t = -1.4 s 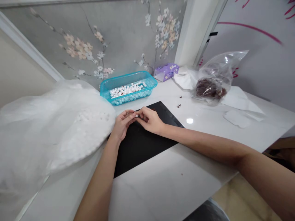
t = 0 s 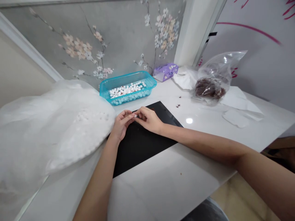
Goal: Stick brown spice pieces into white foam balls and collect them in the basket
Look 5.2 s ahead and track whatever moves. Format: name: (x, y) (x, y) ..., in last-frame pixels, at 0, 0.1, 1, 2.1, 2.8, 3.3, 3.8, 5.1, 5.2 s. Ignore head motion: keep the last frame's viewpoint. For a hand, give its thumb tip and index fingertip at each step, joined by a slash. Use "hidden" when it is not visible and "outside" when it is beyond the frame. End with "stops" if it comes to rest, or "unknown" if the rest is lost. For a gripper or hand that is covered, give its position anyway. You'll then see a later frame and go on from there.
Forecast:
left hand: (135, 115)/(132, 114) (134, 115)/(131, 113) (136, 115)/(133, 113) (134, 112)/(134, 111) (132, 112)/(134, 109) (136, 114)/(134, 110) (135, 113)/(135, 111) (124, 116)/(126, 116) (124, 116)/(127, 115)
right hand: (135, 118)/(136, 118) (135, 118)/(135, 117) (135, 119)/(139, 119) (136, 117)/(135, 113) (136, 114)/(137, 112) (138, 114)/(137, 111) (136, 114)/(136, 111) (95, 118)/(93, 117) (94, 117)/(93, 115)

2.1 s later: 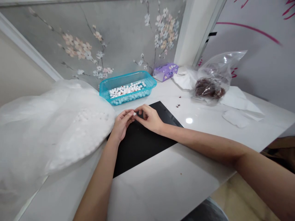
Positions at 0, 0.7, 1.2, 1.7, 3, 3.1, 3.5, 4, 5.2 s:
white foam ball: hidden hidden hidden hidden (95, 117) (93, 115) (126, 111) (131, 116) (135, 116)
left hand: (134, 112)/(133, 111) (132, 112)/(134, 109) (136, 114)/(134, 110) (135, 113)/(135, 111) (124, 116)/(126, 116) (124, 116)/(127, 115) (121, 111)/(126, 111) (131, 116)/(132, 114) (136, 117)/(138, 114)
right hand: (136, 117)/(135, 113) (135, 114)/(137, 112) (138, 114)/(136, 111) (136, 114)/(136, 111) (95, 118)/(93, 117) (94, 117)/(93, 115) (126, 112)/(128, 110) (145, 116)/(144, 114) (138, 116)/(141, 117)

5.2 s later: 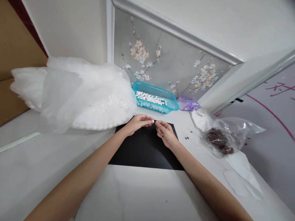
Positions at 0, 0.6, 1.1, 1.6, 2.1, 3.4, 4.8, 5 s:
left hand: (154, 122)/(155, 121) (154, 123)/(154, 122) (153, 123)/(153, 123) (154, 123)/(154, 123) (154, 121)/(154, 122) (156, 122)/(155, 124) (152, 121)/(152, 122) (148, 121)/(149, 120)
right hand: (156, 122)/(156, 125) (156, 123)/(156, 125) (153, 123)/(156, 126) (154, 123)/(156, 126) (155, 123)/(156, 122) (154, 124)/(156, 123) (133, 103)/(133, 104) (125, 105)/(122, 103)

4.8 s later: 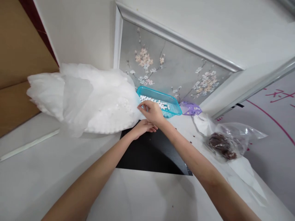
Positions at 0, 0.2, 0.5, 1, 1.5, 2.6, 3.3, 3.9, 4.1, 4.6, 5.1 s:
white foam ball: hidden (130, 108) (137, 104) (157, 122) stops
right hand: (139, 107)/(139, 108) (131, 109)/(128, 107) (138, 106)/(136, 103) (161, 126)/(160, 122) (171, 137)/(169, 137) (158, 124)/(157, 124) (160, 122)/(159, 123) (161, 122)/(159, 124) stops

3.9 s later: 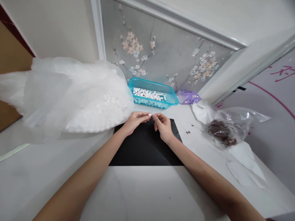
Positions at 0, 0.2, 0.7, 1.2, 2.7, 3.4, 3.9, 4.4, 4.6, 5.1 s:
white foam ball: (150, 115) (150, 115) (150, 115) (150, 115) (151, 116) (151, 115) (151, 116) (159, 102) hidden hidden
left hand: (152, 116)/(152, 114) (152, 117)/(152, 115) (152, 117)/(153, 115) (152, 118)/(153, 116) (152, 116)/(152, 120) (152, 115)/(153, 119) (152, 116)/(152, 120) (149, 113)/(152, 117) (149, 113)/(152, 118) (148, 115)/(148, 115)
right hand: (154, 115)/(153, 118) (153, 115)/(153, 117) (153, 115)/(153, 118) (153, 116)/(154, 119) (150, 119)/(154, 121) (151, 119)/(154, 116) (151, 119)/(153, 121) (159, 103)/(160, 102) (155, 93)/(160, 87) (125, 106)/(123, 106)

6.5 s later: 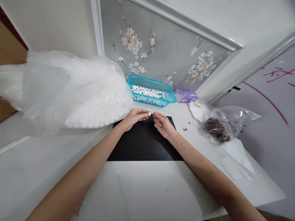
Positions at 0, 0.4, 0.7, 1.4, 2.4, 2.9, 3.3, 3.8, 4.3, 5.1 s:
right hand: (155, 113)/(153, 115) (153, 114)/(153, 116) (153, 114)/(153, 115) (151, 115)/(153, 116) (151, 117)/(151, 114) (151, 119)/(148, 117) (151, 118)/(151, 113) (152, 118)/(152, 116) (152, 117)/(153, 118) (125, 99)/(122, 99)

